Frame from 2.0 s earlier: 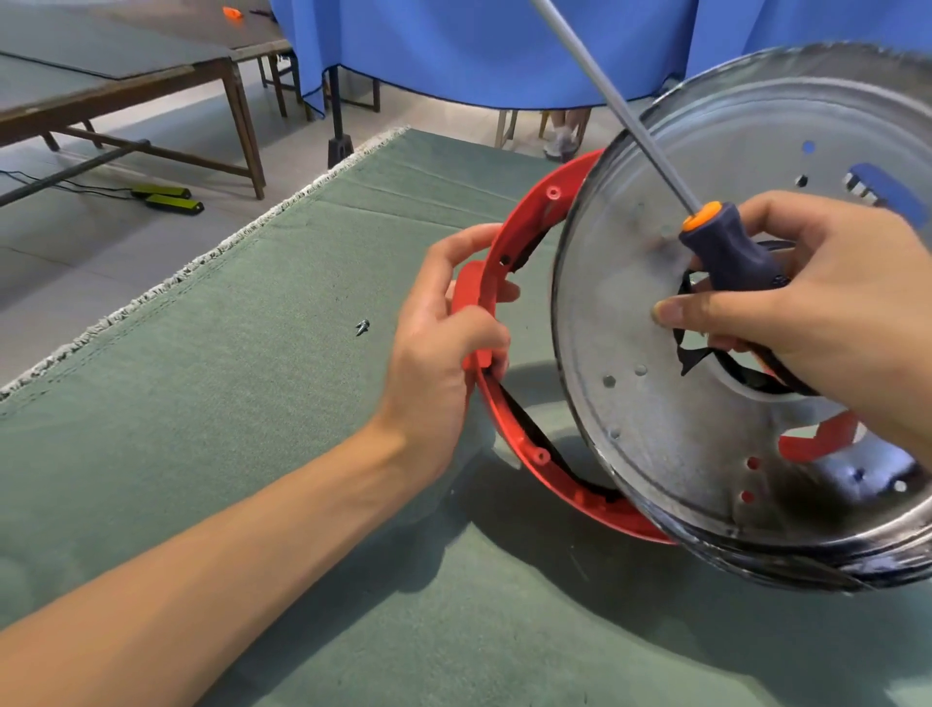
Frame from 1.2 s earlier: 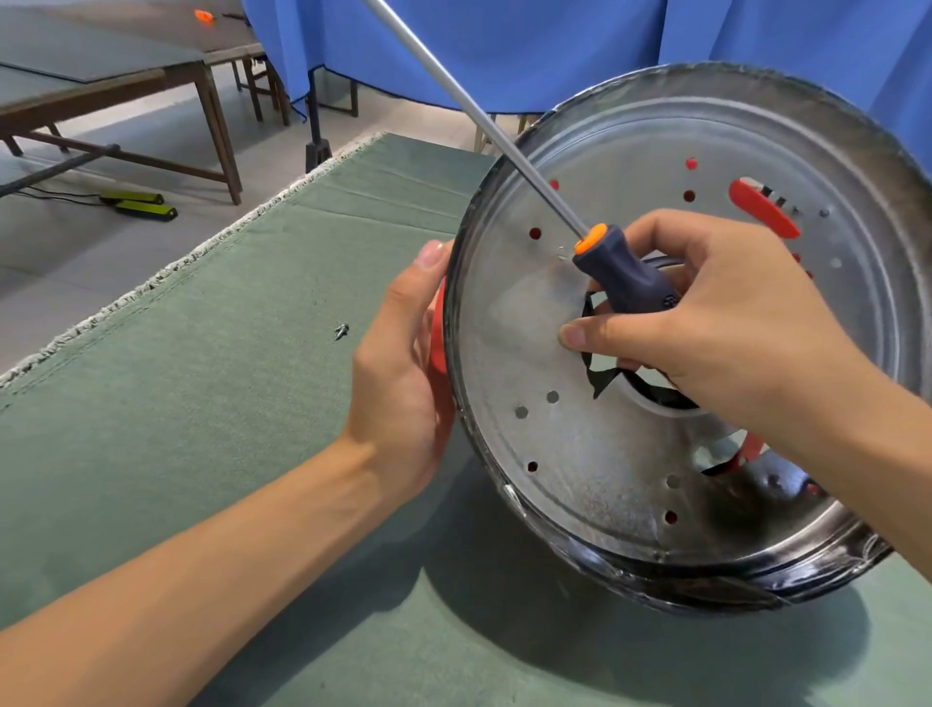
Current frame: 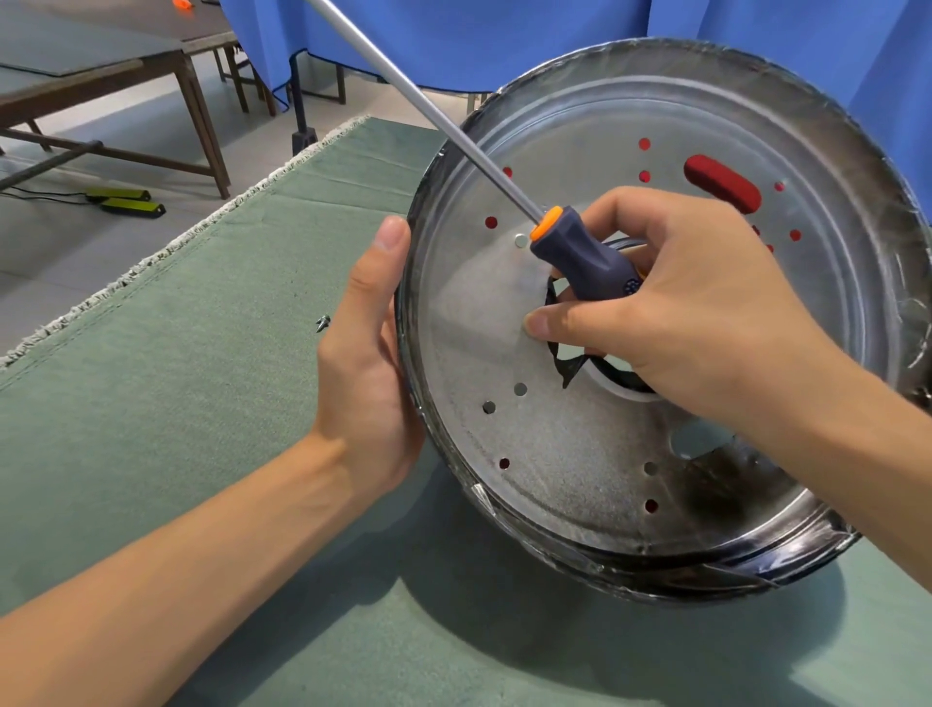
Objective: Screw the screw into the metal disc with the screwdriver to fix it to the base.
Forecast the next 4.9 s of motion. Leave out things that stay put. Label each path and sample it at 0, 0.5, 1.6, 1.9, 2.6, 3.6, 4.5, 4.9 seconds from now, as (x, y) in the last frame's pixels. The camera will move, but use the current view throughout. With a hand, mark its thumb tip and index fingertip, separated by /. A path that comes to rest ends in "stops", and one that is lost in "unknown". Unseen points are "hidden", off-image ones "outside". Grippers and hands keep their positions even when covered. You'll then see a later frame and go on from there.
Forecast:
navy and orange screwdriver: (556, 235) (553, 218) (555, 205) (543, 219) (641, 229) (584, 232) (561, 223) (560, 226)
perforated metal disc: (651, 321) (649, 299) (656, 277) (645, 304) (687, 337) (668, 327) (643, 319) (644, 323)
round red base: (633, 332) (633, 319) (632, 338) (631, 321) (584, 359) (647, 343) (636, 330) (635, 336)
left hand: (399, 234)/(501, 237) (387, 232)/(498, 226) (449, 322)/(491, 266) (437, 297)/(475, 256) (492, 374)/(503, 263) (471, 334)/(498, 265) (457, 318)/(525, 288) (453, 326)/(519, 296)
right hand: (509, 326)/(548, 270) (511, 307)/(556, 256) (510, 295)/(556, 243) (502, 306)/(546, 263) (579, 302)/(619, 270) (530, 304)/(568, 268) (504, 299)/(546, 259) (509, 300)/(552, 264)

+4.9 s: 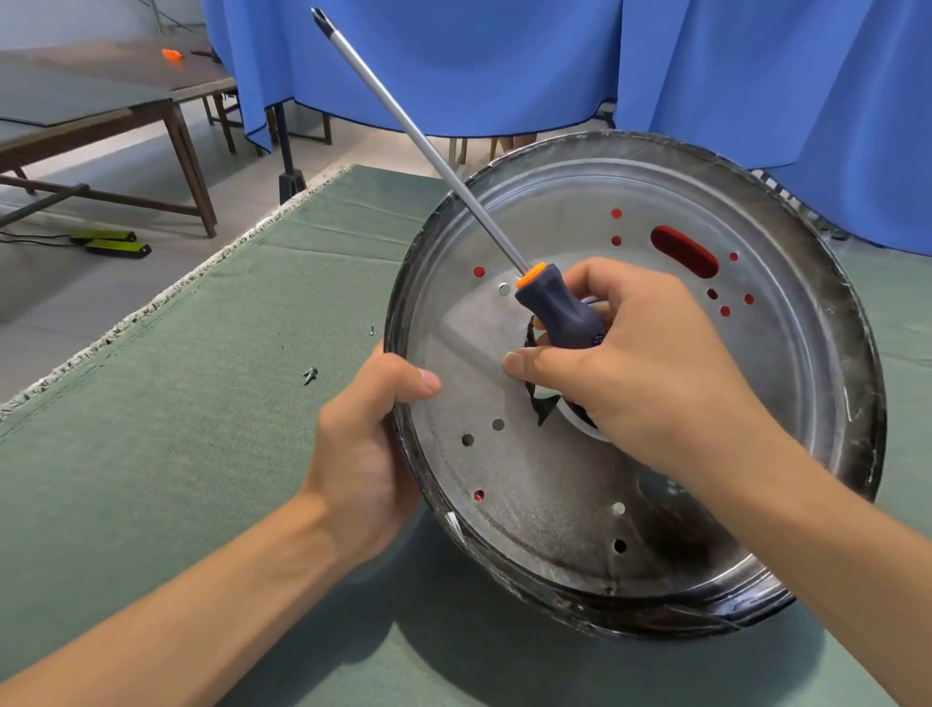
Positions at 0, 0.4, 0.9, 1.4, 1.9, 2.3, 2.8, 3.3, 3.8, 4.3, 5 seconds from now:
navy and orange screwdriver: (539, 286) (551, 287) (573, 286) (610, 265) (599, 256) (581, 254) (588, 263) (588, 264) (587, 257) (585, 258) (521, 264)
perforated metal disc: (623, 379) (635, 381) (642, 385) (652, 387) (637, 378) (625, 372) (627, 381) (624, 382) (624, 373) (621, 374) (572, 375)
round red base: (615, 394) (627, 394) (629, 401) (636, 403) (621, 393) (611, 391) (614, 397) (612, 398) (611, 390) (608, 391) (567, 415)
left hand: (438, 387)/(502, 355) (437, 388)/(493, 335) (454, 407)/(500, 333) (447, 421)/(486, 314) (425, 430)/(463, 309) (414, 442)/(462, 339) (422, 417)/(468, 307) (428, 411)/(477, 294) (429, 402)/(480, 306) (424, 399)/(473, 302) (417, 361)/(386, 373)
right hand: (493, 357)/(532, 321) (499, 355)/(540, 324) (517, 353)/(557, 325) (532, 315)/(575, 313) (524, 305)/(566, 302) (515, 302)/(555, 302) (521, 311)/(562, 313) (521, 313)/(561, 313) (516, 306)/(553, 304) (514, 302)/(555, 304) (480, 313)/(500, 313)

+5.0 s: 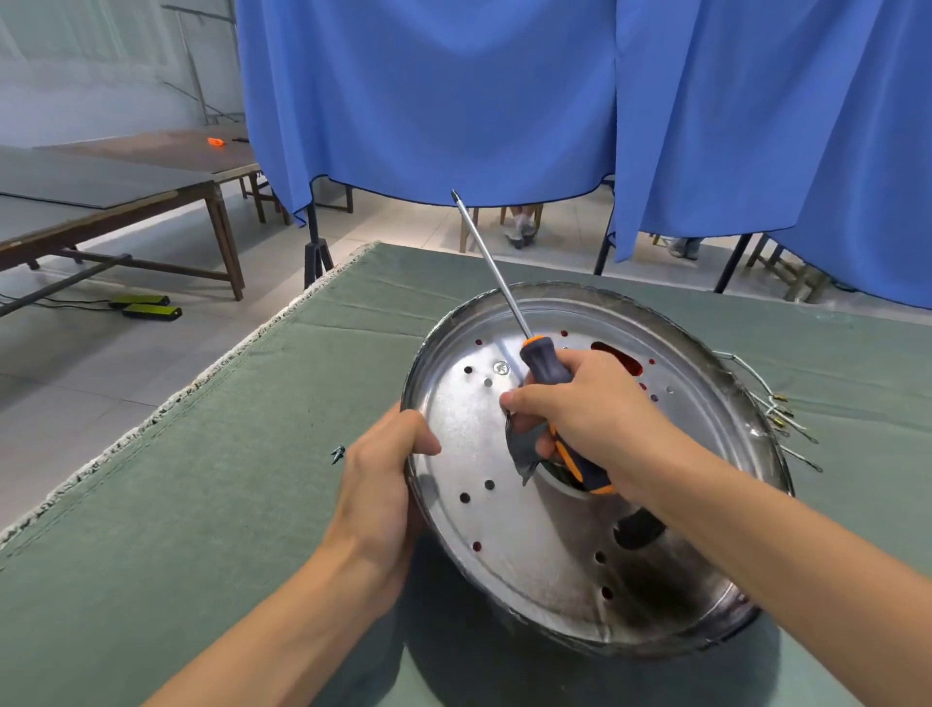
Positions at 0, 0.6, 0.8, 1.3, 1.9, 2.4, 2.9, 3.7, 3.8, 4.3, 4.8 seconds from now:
navy and orange screwdriver: (537, 351) (513, 376) (511, 377) (519, 376) (571, 324) (590, 362) (606, 381) (584, 394) (583, 399) (604, 397) (590, 415)
perforated metal disc: (590, 464) (572, 466) (573, 469) (574, 466) (569, 460) stops
round red base: (587, 503) (562, 514) (555, 517) stops
small metal screw: (336, 455) hidden hidden hidden hidden hidden hidden hidden hidden (313, 408) (307, 445)
left hand: (443, 448)/(417, 465) (421, 457)/(390, 466) (441, 433)/(392, 450) (341, 441)/(332, 428) (319, 439)/(324, 445) (279, 475)/(286, 477) (272, 485)/(288, 485) (273, 472)/(286, 480) (281, 469)/(294, 474) (323, 417)/(315, 403) (305, 450)/(298, 433)
right hand: (500, 397)/(518, 397) (487, 418)/(498, 419) (484, 419)/(497, 419) (494, 409)/(511, 421) (546, 350)/(554, 373) (567, 390)/(574, 402) (584, 412)/(596, 421) (566, 424)/(581, 435) (565, 430)/(580, 441) (599, 434)/(611, 413) (594, 433)/(585, 410)

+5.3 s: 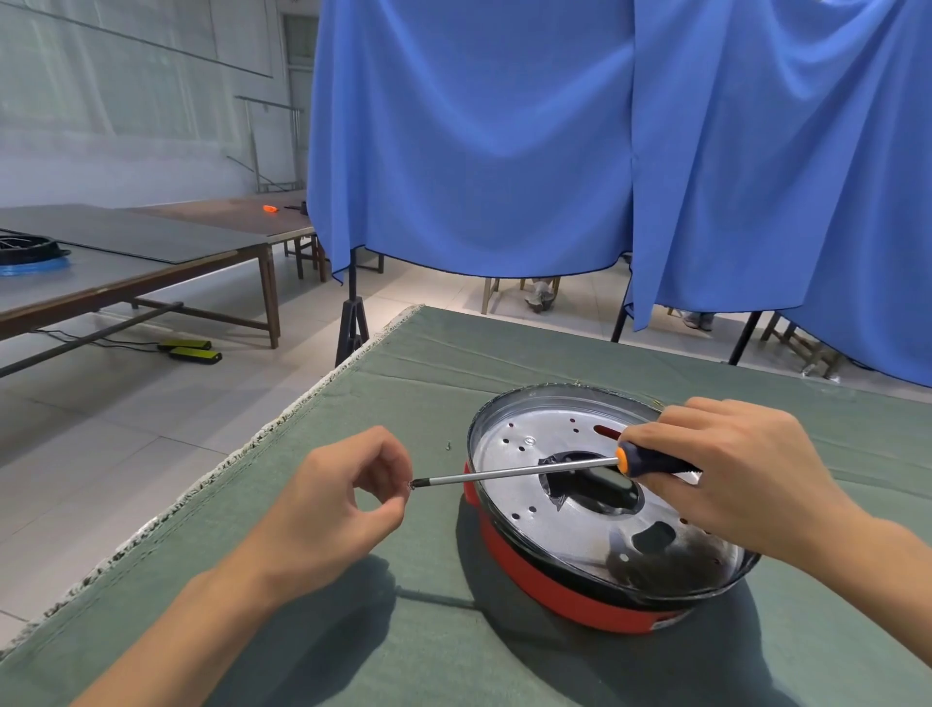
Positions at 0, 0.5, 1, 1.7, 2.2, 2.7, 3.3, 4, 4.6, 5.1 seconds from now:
navy and orange screwdriver: (631, 459) (636, 461) (632, 467) (580, 361) (681, 277) (626, 321) (639, 325) (634, 332) (628, 340) (623, 342)
small metal screw: (408, 485) (413, 491) (417, 458) (402, 385) (474, 441) (549, 500) (555, 509) (545, 518) (548, 523) (557, 513)
left hand: (400, 495)/(410, 485) (400, 494)/(406, 496) (414, 458)/(413, 449) (498, 354)/(532, 356) (508, 372)/(530, 409) (498, 435)/(487, 418) (478, 454)/(519, 429) (484, 456)/(518, 434) (484, 456)/(510, 437) (484, 454)/(502, 445)
right hand: (632, 467)/(628, 453) (641, 468)/(632, 462) (624, 475)/(630, 470) (689, 385)/(659, 342) (692, 214)/(680, 252) (621, 265)/(638, 304) (634, 269)/(653, 310) (633, 276)/(645, 314) (621, 286)/(638, 327) (619, 282)/(633, 325)

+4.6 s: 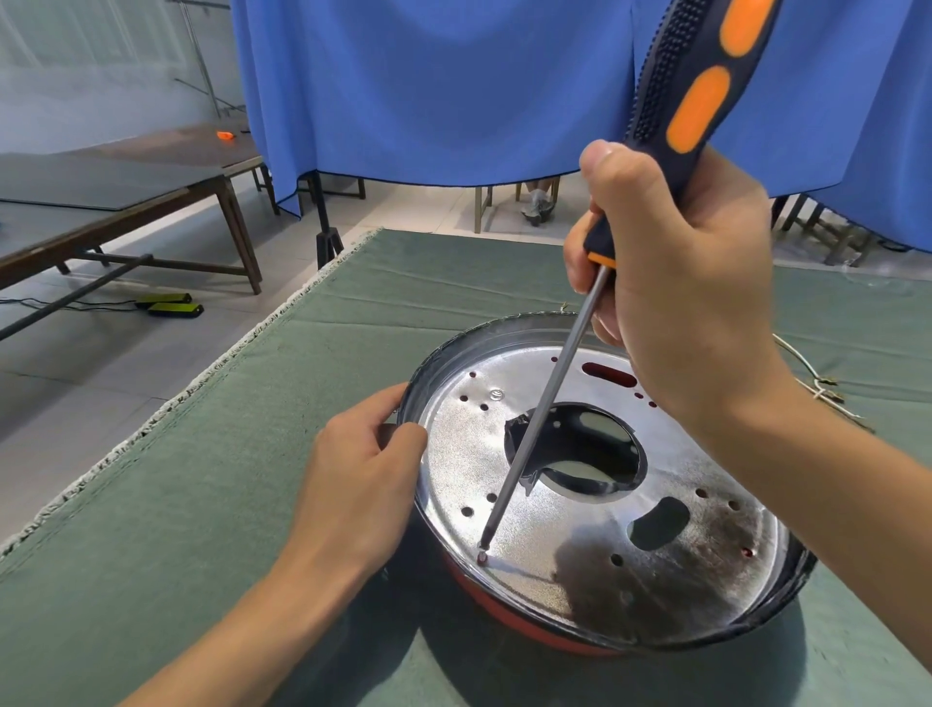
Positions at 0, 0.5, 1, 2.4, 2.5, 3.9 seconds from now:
navy and orange screwdriver: (606, 248) (592, 252) (524, 250) (517, 195) (524, 194) (576, 202)
small metal screw: (482, 555) (483, 558) (472, 588) (465, 601) (464, 606) (488, 575)
left hand: (416, 434)/(456, 402) (416, 431)/(447, 412) (417, 430)/(459, 396) (408, 437)/(435, 426) (407, 438)/(432, 425) (413, 437)/(451, 409)
right hand: (591, 149)/(621, 222) (579, 135)/(607, 218) (456, 130)/(519, 197) (428, 219)/(499, 197) (428, 221)/(503, 197) (448, 206)/(519, 265)

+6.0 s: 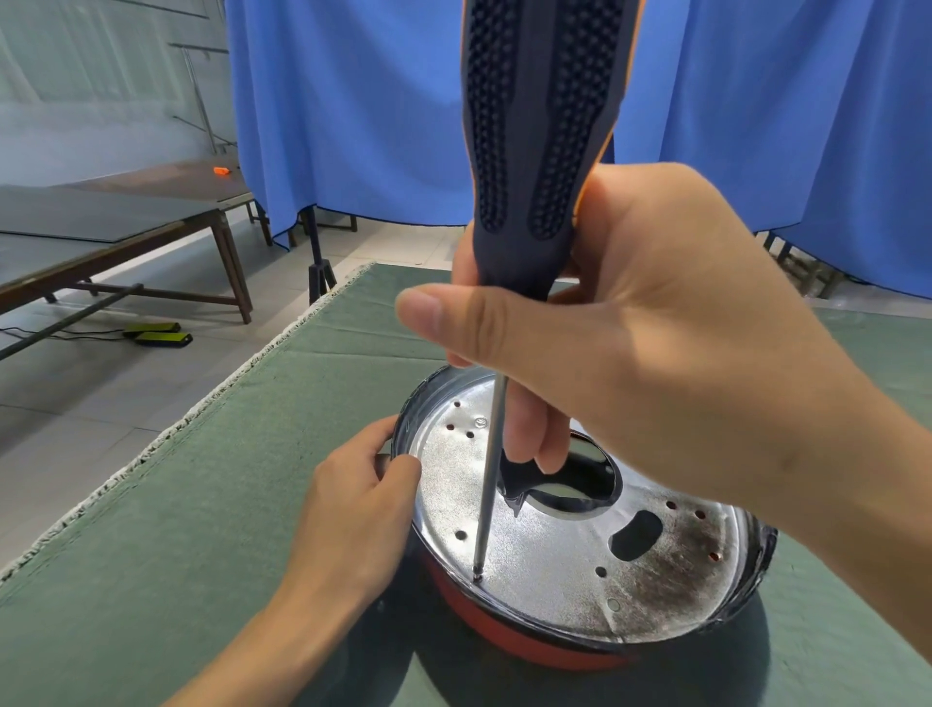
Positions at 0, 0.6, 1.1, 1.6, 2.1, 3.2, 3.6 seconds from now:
navy and orange screwdriver: (513, 289) (524, 269) (545, 282) (562, 284) (521, 325) (573, 288) (547, 310)
perforated metal disc: (577, 496) (576, 494) (580, 501) (582, 497) (561, 485) (576, 469) (582, 498)
round red base: (561, 557) (561, 557) (565, 575) (565, 568) (563, 570) (561, 576) (552, 590)
small metal screw: (476, 579) (472, 601) (477, 622) (479, 606) (484, 606) hidden hidden
left hand: (414, 444)/(435, 459) (407, 467)/(437, 449) (409, 478)/(440, 457) (412, 473)/(442, 451) (409, 467)/(437, 433) (408, 431)/(405, 453) (399, 454)/(412, 460)
right hand: (355, 309)/(396, 267) (418, 278)/(492, 319) (457, 317)/(502, 305) (476, 331)/(509, 331) (403, 345)/(510, 356) (472, 190)/(544, 268) (479, 230)/(530, 287)

